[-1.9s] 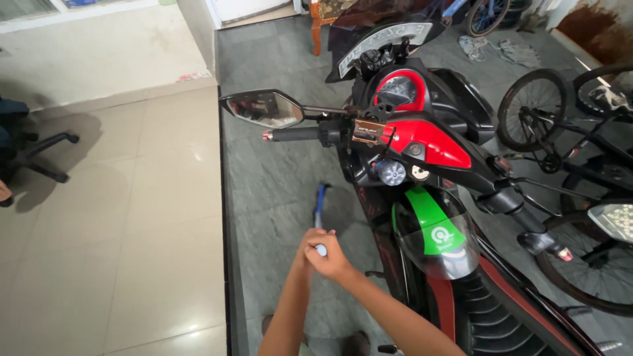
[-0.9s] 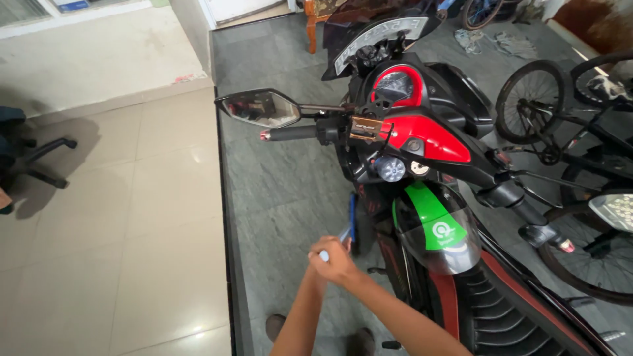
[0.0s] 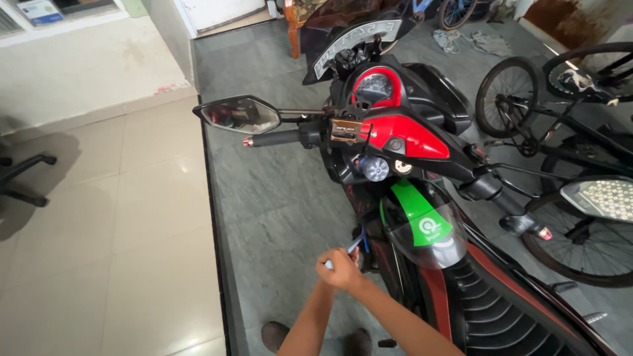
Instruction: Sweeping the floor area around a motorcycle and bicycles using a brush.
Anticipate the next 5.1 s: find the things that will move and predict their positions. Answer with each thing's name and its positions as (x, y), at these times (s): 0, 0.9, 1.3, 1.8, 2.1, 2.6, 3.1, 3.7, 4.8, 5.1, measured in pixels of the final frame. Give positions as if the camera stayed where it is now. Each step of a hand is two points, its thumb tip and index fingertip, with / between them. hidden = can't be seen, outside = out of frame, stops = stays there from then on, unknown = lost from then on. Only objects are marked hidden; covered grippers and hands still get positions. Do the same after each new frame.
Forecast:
long-handled broom with blue head: (360, 238) (321, 233) (346, 233) (282, 228) (340, 231) (320, 222) (317, 234) (323, 228) (331, 224) (277, 226)
left hand: (346, 243)/(357, 246) (326, 251)/(328, 253) (326, 250)/(331, 244) (320, 239)/(321, 242) (338, 247)/(341, 244) (317, 243)/(320, 241) (330, 247)/(334, 250) (313, 243)/(318, 239) (329, 244)/(327, 239) (311, 239)/(314, 242)
right hand: (319, 266)/(320, 264) (309, 275)/(308, 271) (304, 271)/(307, 270) (310, 264)/(310, 261) (317, 267)/(319, 263) (301, 269)/(301, 266) (313, 268)/(314, 262) (297, 268)/(299, 264) (303, 266)/(304, 265) (307, 262)/(309, 263)

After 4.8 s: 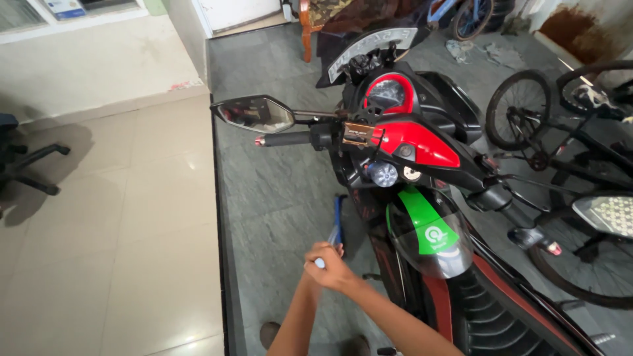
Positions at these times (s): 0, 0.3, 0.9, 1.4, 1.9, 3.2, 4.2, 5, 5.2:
long-handled broom with blue head: (337, 226) (284, 225) (360, 237) (285, 225) (350, 233) (357, 236) (361, 238) (312, 236) (358, 237)
left hand: (335, 247)/(333, 242) (317, 240)/(319, 244) (333, 252)/(340, 249) (306, 239)/(311, 244) (328, 247)/(337, 246) (331, 252)/(342, 253) (329, 253)/(337, 248) (332, 253)/(331, 254) (330, 250)/(338, 249)
right hand: (308, 266)/(310, 265) (313, 262)/(314, 264) (313, 273)/(320, 272) (302, 260)/(302, 259) (313, 267)/(314, 263) (308, 279)/(308, 277) (307, 276)/(310, 271) (314, 268)/(315, 264) (317, 271)/(324, 270)

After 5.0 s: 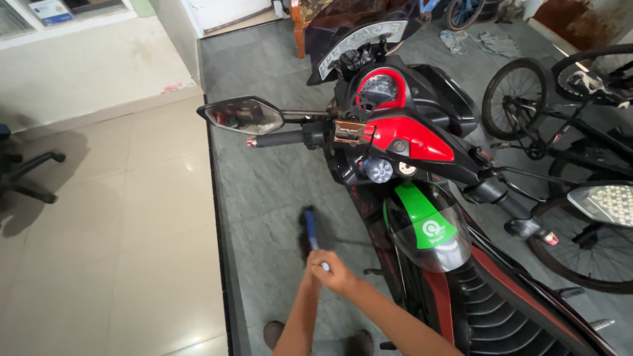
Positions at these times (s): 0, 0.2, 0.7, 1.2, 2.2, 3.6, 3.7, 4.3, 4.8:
long-handled broom with blue head: (312, 234) (358, 234) (309, 222) (328, 229) (266, 201) outside outside outside outside
left hand: (333, 251)/(332, 252) (330, 248)/(338, 247) (317, 247)/(318, 245) (332, 253)/(326, 240) (290, 234)/(286, 227) outside outside outside outside
right hand: (315, 267)/(316, 263) (318, 270)/(324, 268) (303, 264)/(304, 264) (328, 260)/(326, 256) (267, 242)/(267, 241) outside outside outside outside

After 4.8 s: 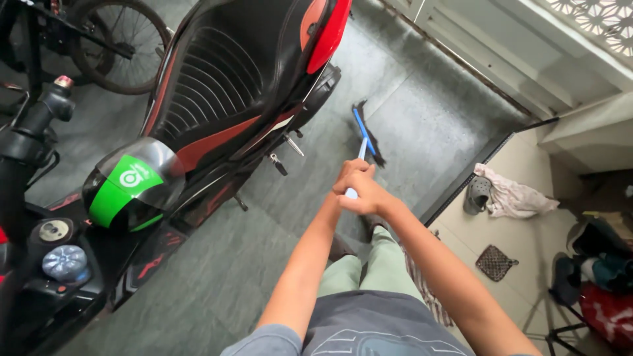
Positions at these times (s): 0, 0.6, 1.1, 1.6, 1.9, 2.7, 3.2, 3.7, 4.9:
long-handled broom with blue head: (366, 138) (305, 188) (362, 117) (313, 182) (354, 120) (340, 164) (350, 149) (347, 149) (389, 118)
left hand: (374, 168)/(366, 172) (367, 194)/(358, 192) (387, 151)/(385, 150) (374, 167)/(368, 166) (380, 138)/(379, 138) (380, 153)/(372, 153) (399, 138)/(390, 140) (387, 156)/(381, 149) (393, 136)/(386, 133)
right hand: (343, 201)/(351, 196) (372, 194)/(378, 195) (377, 169)/(383, 163) (394, 160)/(399, 162) (388, 152)/(391, 150) (393, 145)/(400, 150) (403, 137)/(412, 140) (394, 154)/(401, 158) (385, 163)/(385, 161)

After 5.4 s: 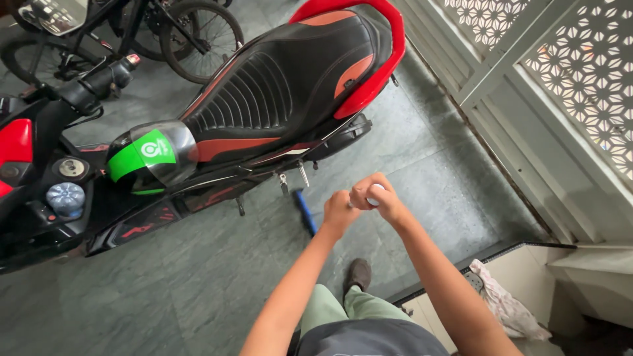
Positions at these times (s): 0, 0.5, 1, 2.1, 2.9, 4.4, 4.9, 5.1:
long-handled broom with blue head: (308, 213) (348, 178) (303, 206) (286, 216) (336, 179) (257, 247) (331, 188) (281, 232)
left hand: (365, 206)/(358, 204) (369, 204)/(364, 198) (357, 203)/(349, 198) (339, 208)/(331, 208) (358, 198)/(355, 189) (326, 214)/(323, 219) (361, 206)/(357, 196) (346, 212)/(340, 212)
right hand: (365, 197)/(373, 206) (349, 208)/(354, 212) (344, 193)/(347, 200) (322, 207)/(334, 214) (333, 203)/(336, 205) (333, 207)/(341, 216) (338, 213)/(339, 216) (339, 205)/(347, 213)

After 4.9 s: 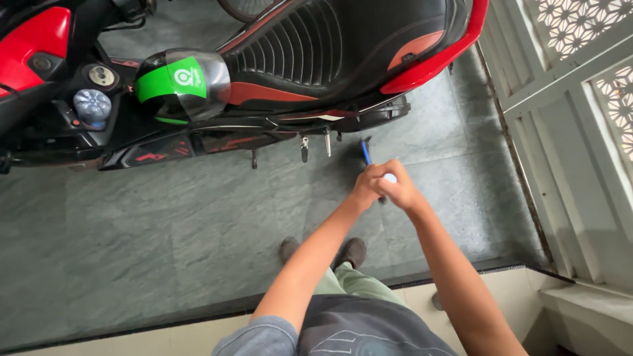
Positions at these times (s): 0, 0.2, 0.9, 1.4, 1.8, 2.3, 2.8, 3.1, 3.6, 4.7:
long-handled broom with blue head: (368, 158) (309, 189) (345, 174) (112, 197) outside outside outside outside outside outside
left hand: (390, 185)/(388, 174) (376, 187)/(369, 185) (335, 175)/(336, 177) (178, 195)/(172, 183) (33, 191)/(37, 187) outside outside outside outside outside
right hand: (374, 184)/(374, 187) (382, 176)/(386, 186) (287, 201)/(290, 198) (95, 207)/(110, 211) outside outside outside outside outside outside

